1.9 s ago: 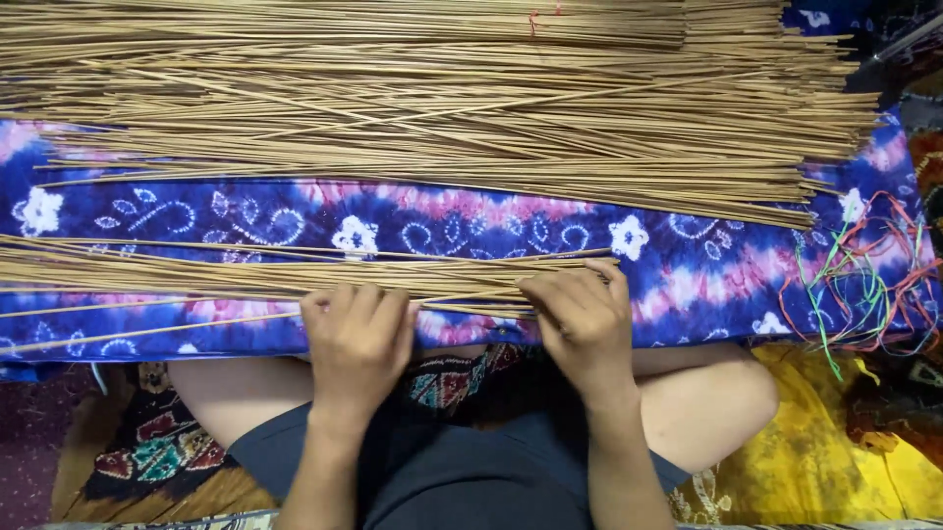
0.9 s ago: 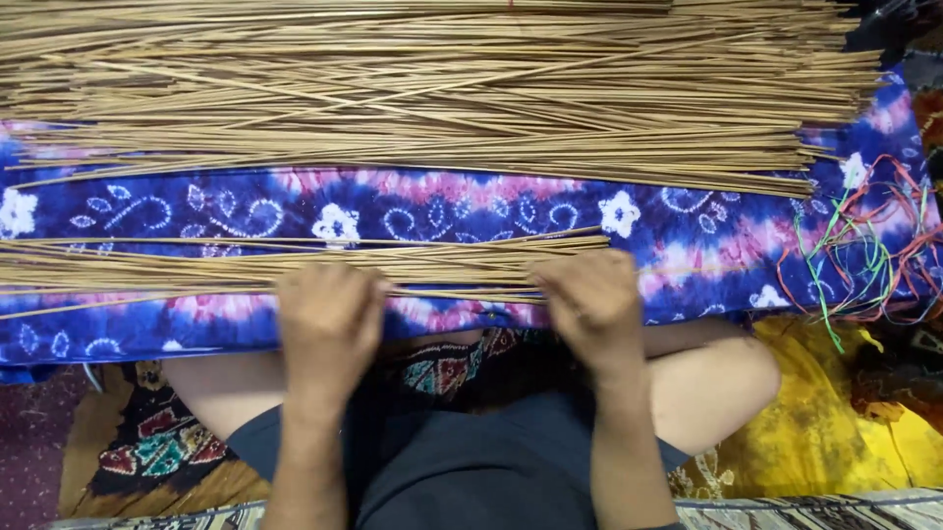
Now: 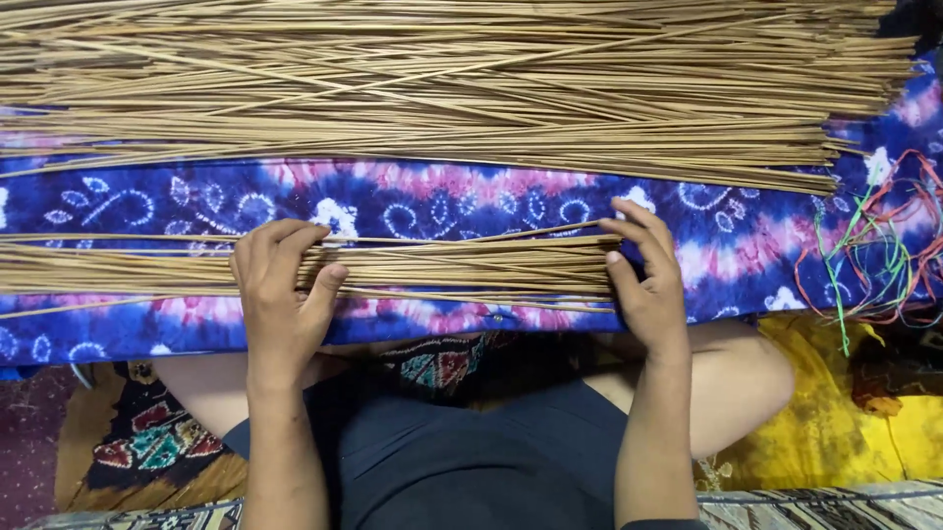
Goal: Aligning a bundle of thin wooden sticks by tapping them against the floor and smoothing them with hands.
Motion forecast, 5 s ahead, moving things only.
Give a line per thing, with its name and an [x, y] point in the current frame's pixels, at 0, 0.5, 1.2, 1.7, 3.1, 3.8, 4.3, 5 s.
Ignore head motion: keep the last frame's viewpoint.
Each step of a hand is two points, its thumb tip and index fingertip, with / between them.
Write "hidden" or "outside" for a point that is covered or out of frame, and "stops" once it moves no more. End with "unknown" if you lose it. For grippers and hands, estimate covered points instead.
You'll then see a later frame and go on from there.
small bundle of thin wooden sticks: [317, 269] [307, 263] [302, 264] [309, 263] [285, 269] [304, 263] stops
left hand: [349, 262]/[331, 232] [392, 287]/[359, 239] [387, 276]/[352, 248] [391, 279]/[352, 250] [386, 284]/[357, 252] [396, 273]/[372, 250] [395, 272]/[372, 245] [391, 270]/[373, 236]
right hand: [609, 249]/[598, 223] [565, 300]/[573, 235] [577, 263]/[571, 246] [642, 248]/[632, 195] [573, 257]/[553, 232] [536, 277]/[540, 248] stops

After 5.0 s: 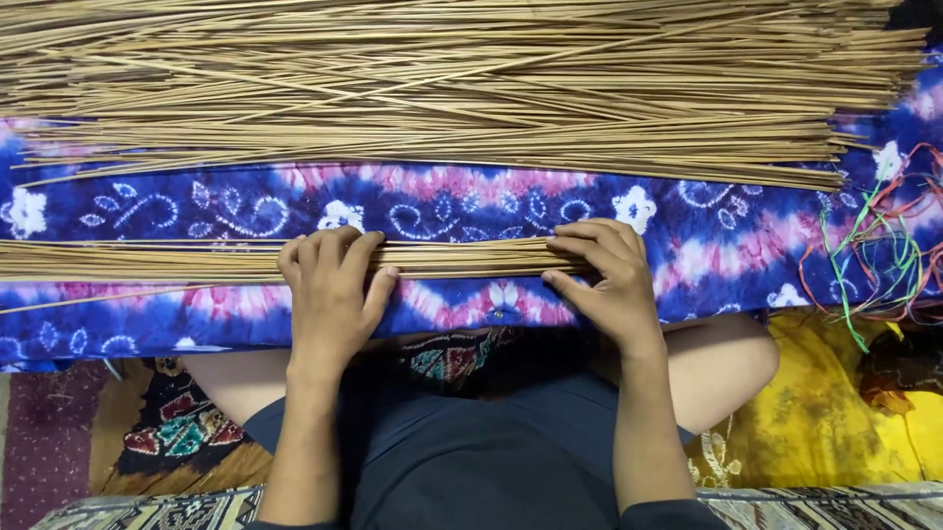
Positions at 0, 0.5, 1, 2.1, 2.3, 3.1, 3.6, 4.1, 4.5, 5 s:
single thin wooden stick: hidden hidden [454, 189] [456, 261] [457, 258] [439, 262] [449, 255] [449, 250] [421, 247] [421, 246]
left hand: [398, 269]/[381, 236] [430, 207]/[418, 184] [411, 206]/[407, 187] [355, 278]/[347, 278] [328, 266]/[320, 276] [361, 273]/[330, 275] [319, 270]/[288, 279] [270, 259]/[266, 262] [313, 258]/[294, 264] [331, 262]/[318, 272]
right hand: [541, 274]/[547, 242] [592, 214]/[583, 196] [600, 199]/[579, 192] [567, 261]/[551, 259] [572, 246]/[570, 250] [604, 255]/[607, 254] [601, 261]/[599, 262] [592, 252]/[590, 247] [590, 249]/[590, 246] [601, 252]/[597, 254]

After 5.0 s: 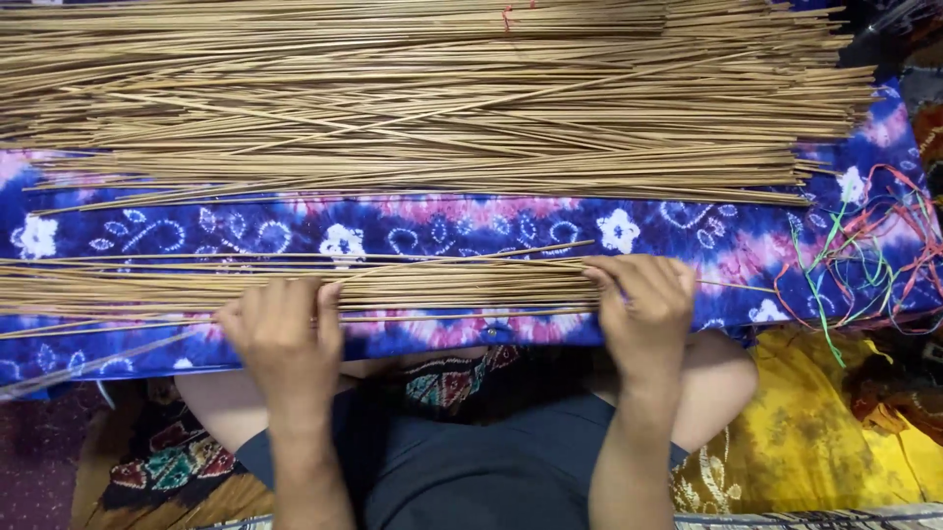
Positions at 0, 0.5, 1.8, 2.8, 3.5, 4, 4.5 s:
single thin wooden stick: [420, 265] [413, 271] [437, 269] [398, 276] [404, 282] [443, 274] [465, 270]
left hand: [334, 282]/[321, 292] [342, 277]/[331, 286] [317, 281]/[278, 278] [326, 277]/[323, 288] [336, 291]/[329, 291] [348, 287]/[332, 291] [311, 292]/[291, 298]
right hand: [590, 268]/[586, 270] [558, 266]/[557, 274] [602, 260]/[598, 263] [558, 275]/[542, 272] [525, 281]/[510, 281] [546, 274]/[529, 274] [550, 267]/[537, 269]

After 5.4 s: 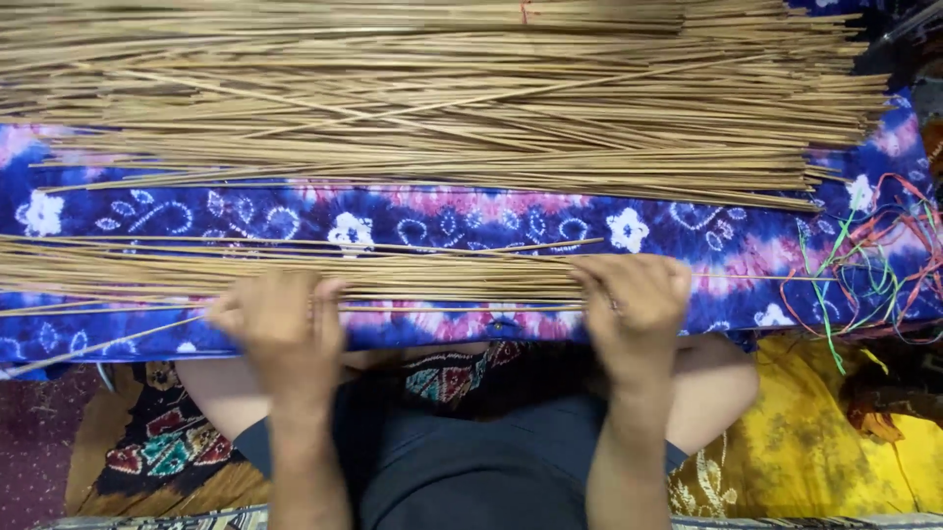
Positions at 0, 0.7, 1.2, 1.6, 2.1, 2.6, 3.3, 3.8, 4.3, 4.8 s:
single thin wooden stick: [449, 274] [414, 293] [426, 301] [464, 294] [468, 281] [437, 265] [420, 282] [450, 277] [442, 262] [421, 293]
left hand: [337, 272]/[320, 285] [366, 284]/[350, 286] [379, 305]/[370, 315] [356, 291]/[341, 306] [322, 287]/[314, 295] [301, 274]/[288, 281] [353, 289]/[338, 280] [323, 292]/[285, 288] [278, 282]/[241, 292] [351, 284]/[334, 286]
right hand: [574, 267]/[568, 269] [542, 291]/[545, 292] [535, 302]/[546, 300] [533, 288]/[540, 289] [561, 278]/[557, 275] [593, 272]/[590, 272] [580, 285]/[565, 288] [590, 269]/[581, 271] [604, 263]/[602, 263] [552, 286]/[555, 287]

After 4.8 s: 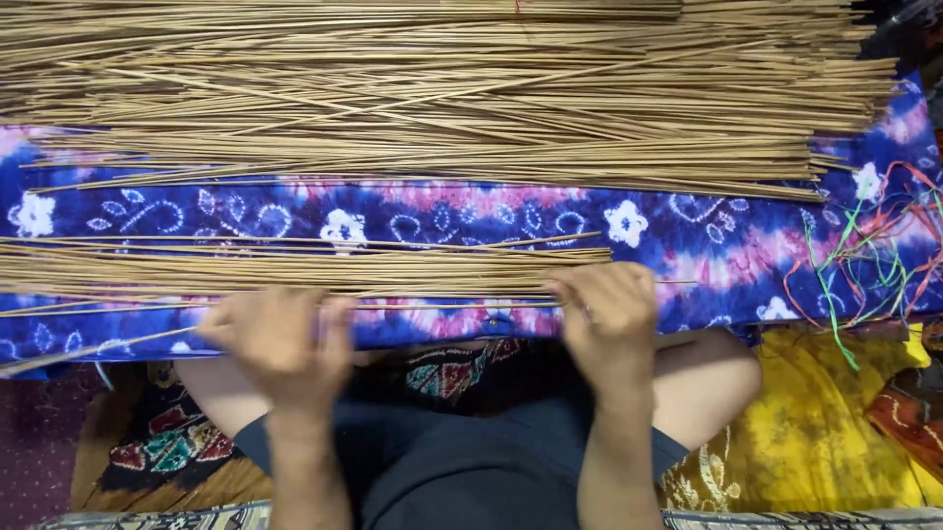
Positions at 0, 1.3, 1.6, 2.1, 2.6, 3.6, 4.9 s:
single thin wooden stick: [413, 293] [428, 276] [434, 280] [411, 303] [458, 306] [426, 299] [440, 286]
left hand: [342, 285]/[326, 287] [311, 284]/[290, 292] [339, 285]/[335, 279] [348, 299]/[343, 294] [415, 314]/[400, 321] [391, 296]/[370, 295] [311, 287]/[286, 291]
right hand: [546, 283]/[549, 284] [577, 264]/[570, 270] [572, 271]/[561, 278] [541, 292]/[537, 292] [519, 296]/[506, 297] [547, 283]/[543, 295] [603, 264]/[587, 275]

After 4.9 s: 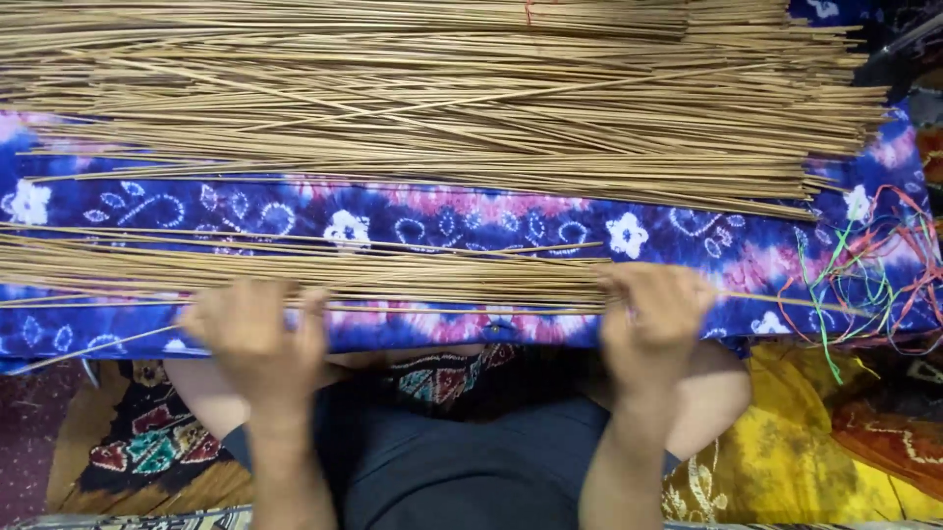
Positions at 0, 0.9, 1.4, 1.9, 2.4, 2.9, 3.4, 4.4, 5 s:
single thin wooden stick: [449, 286] [460, 305] [460, 308] [464, 308] [436, 304] [442, 286] [430, 300] [465, 299] [467, 292]
left hand: [318, 281]/[294, 284] [441, 294]/[424, 297] [446, 305]/[433, 312] [411, 293]/[390, 306] [407, 293]/[400, 296] [345, 278]/[322, 279] [391, 289]/[375, 292] [387, 289]/[375, 292] [374, 283]/[345, 297]
right hand: [611, 271]/[595, 281] [495, 304]/[496, 302] [498, 306]/[496, 307] [530, 300]/[530, 305] [547, 298]/[546, 303] [586, 286]/[586, 285] [553, 292]/[556, 297] [558, 293]/[556, 301] [562, 283]/[559, 293]

